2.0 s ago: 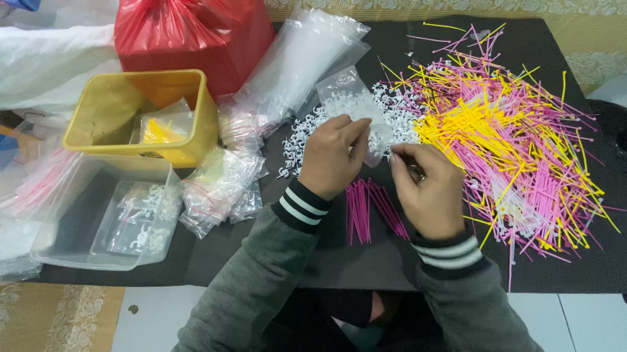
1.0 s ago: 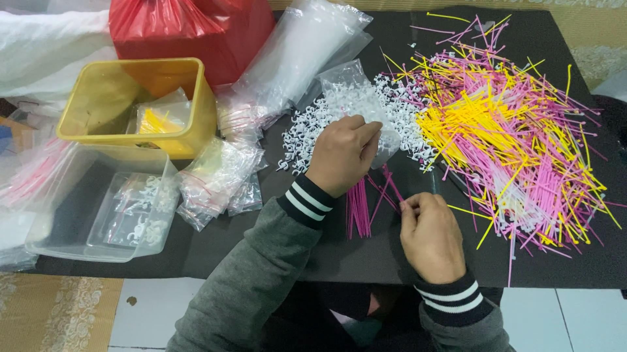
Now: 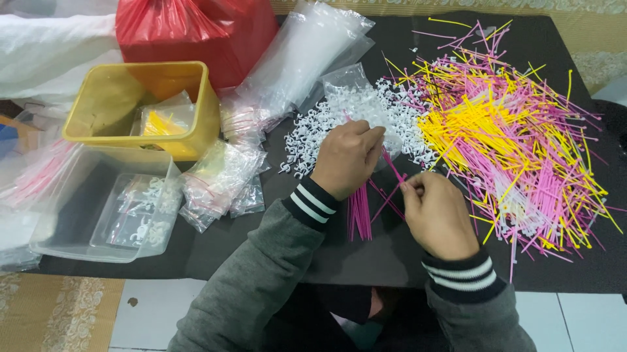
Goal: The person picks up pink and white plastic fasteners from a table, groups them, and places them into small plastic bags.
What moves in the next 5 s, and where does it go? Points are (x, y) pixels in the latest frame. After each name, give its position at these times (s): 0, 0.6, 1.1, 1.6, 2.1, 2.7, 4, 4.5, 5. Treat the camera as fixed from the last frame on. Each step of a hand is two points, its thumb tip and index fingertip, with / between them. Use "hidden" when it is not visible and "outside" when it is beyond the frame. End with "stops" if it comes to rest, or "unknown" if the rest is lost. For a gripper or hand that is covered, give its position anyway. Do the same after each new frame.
small bunch of pink fasteners: (394, 169) (380, 166) stops
right hand: (407, 188)/(408, 194) (395, 186)/(402, 180) (397, 189)/(397, 183) (393, 193)/(396, 183) (397, 203)/(399, 204) (400, 174)/(400, 176) (385, 203)/(392, 186) (379, 189)/(380, 186) (366, 223)/(383, 205)

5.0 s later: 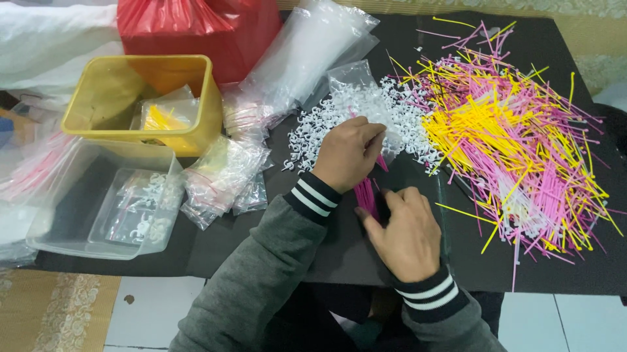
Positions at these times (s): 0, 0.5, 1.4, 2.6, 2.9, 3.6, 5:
thick bunch of pink fasteners: (366, 200) (381, 195) (381, 196) (386, 201) (382, 193) (386, 153) hidden
right hand: (367, 219)/(384, 201) (394, 210)/(395, 208) (406, 176)/(405, 180) (392, 220)/(402, 206) (397, 206)/(397, 207) (399, 168)/(400, 172) (389, 198)/(391, 197)

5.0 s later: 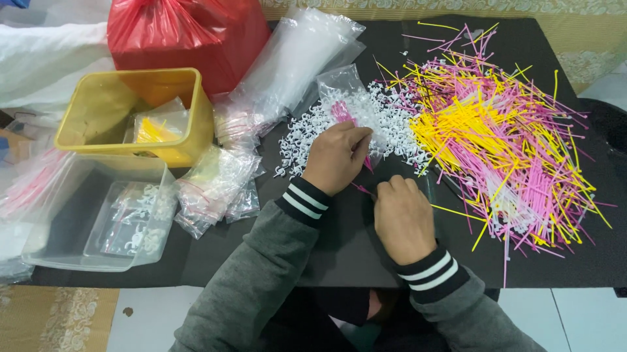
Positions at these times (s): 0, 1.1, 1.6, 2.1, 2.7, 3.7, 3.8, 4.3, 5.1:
small clear plastic bag: (346, 104) (344, 106) (345, 106) (347, 104) (346, 105) (348, 104) (347, 103) (347, 105) (401, 135)
left hand: (364, 138)/(369, 133) (361, 137)/(366, 133) (361, 138)/(366, 134) (362, 137)/(366, 131) (360, 134)/(366, 130) (364, 137)/(368, 130) (363, 136)/(367, 129) (361, 135)/(365, 128) (391, 116)/(402, 102)
right hand: (379, 198)/(382, 196) (389, 197)/(397, 207) (387, 205)/(393, 192) (384, 197)/(391, 197) (382, 170)/(384, 166) (373, 162)/(375, 146) (372, 171)/(374, 148) (370, 171)/(366, 162) (406, 160)/(424, 84)

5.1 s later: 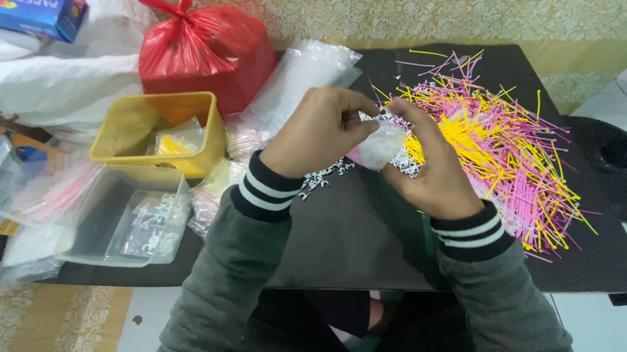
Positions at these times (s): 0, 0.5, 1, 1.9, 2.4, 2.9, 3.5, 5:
small clear plastic bag: (377, 143) (403, 172) (365, 181) (404, 187) (391, 178) (375, 268) (372, 246) (370, 237)
left hand: (367, 127)/(376, 116) (385, 189)/(393, 186) (369, 207)/(373, 189) (376, 223)/(372, 220) (374, 199)/(374, 181) (354, 287)/(361, 269) (358, 260)/(352, 236) (368, 263)/(364, 222)
right hand: (384, 164)/(393, 102) (407, 142)/(416, 129) (387, 206)/(387, 182) (405, 192)/(396, 194) (406, 179)/(401, 176) (400, 301)/(387, 275) (394, 250)/(406, 226) (365, 290)/(374, 223)

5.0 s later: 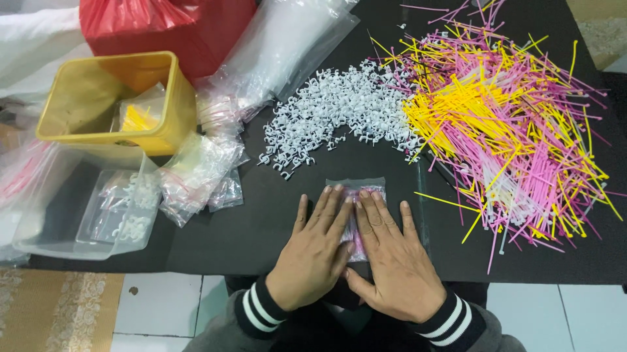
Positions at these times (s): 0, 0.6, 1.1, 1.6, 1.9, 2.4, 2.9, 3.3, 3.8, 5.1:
small clear plastic bag: (356, 215) (358, 224) (360, 243) (316, 253) (177, 139) (126, 67) (143, 87) (157, 103) stops
left hand: (351, 246)/(349, 199) (340, 273)/(345, 251) (332, 298)/(340, 290) (275, 280)/(278, 264) (147, 146)/(126, 110) (119, 66)/(110, 37) (188, 71)/(172, 39) (345, 124)/(351, 99) (341, 120)/(348, 107) (443, 135)/(452, 127)
right hand: (347, 273)/(359, 201) (351, 276)/(363, 212) (363, 280)/(366, 235) (345, 237)/(331, 251) (221, 138)/(228, 87) (145, 68)/(137, 2) (266, 105)/(267, 85) (359, 128)/(362, 113) (342, 158)/(340, 146) (491, 170)/(501, 164)

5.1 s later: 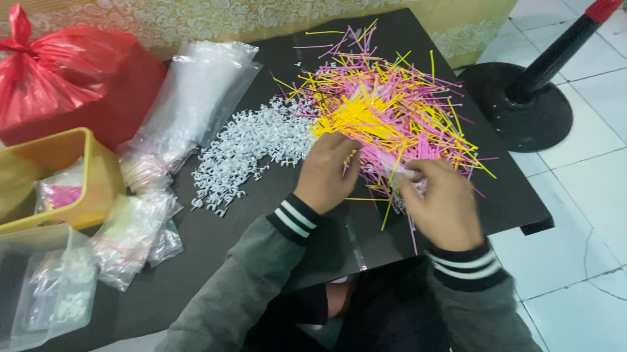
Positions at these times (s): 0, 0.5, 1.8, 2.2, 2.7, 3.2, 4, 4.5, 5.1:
bunch of white fasteners: hidden (423, 181) (418, 167) (429, 157) (393, 156) (381, 139) (361, 135) (352, 135) (357, 135)
few white fasteners: hidden hidden hidden hidden hidden hidden (413, 171) (418, 171) (428, 164)
left hand: (355, 158)/(360, 150) (363, 151)/(368, 146) (369, 161)/(377, 156) (373, 162)/(377, 152) (394, 170)/(393, 128) (380, 155)/(379, 160) (359, 143)/(372, 147) (351, 145)/(363, 150) (359, 148)/(365, 150)
right hand: (401, 180)/(409, 172) (425, 201)/(441, 177) (437, 178)/(434, 171) (455, 163)/(455, 157) (412, 154)/(409, 148) (405, 115)/(398, 79) (428, 184)/(431, 177) (431, 184)/(436, 174) (449, 167)/(452, 164)

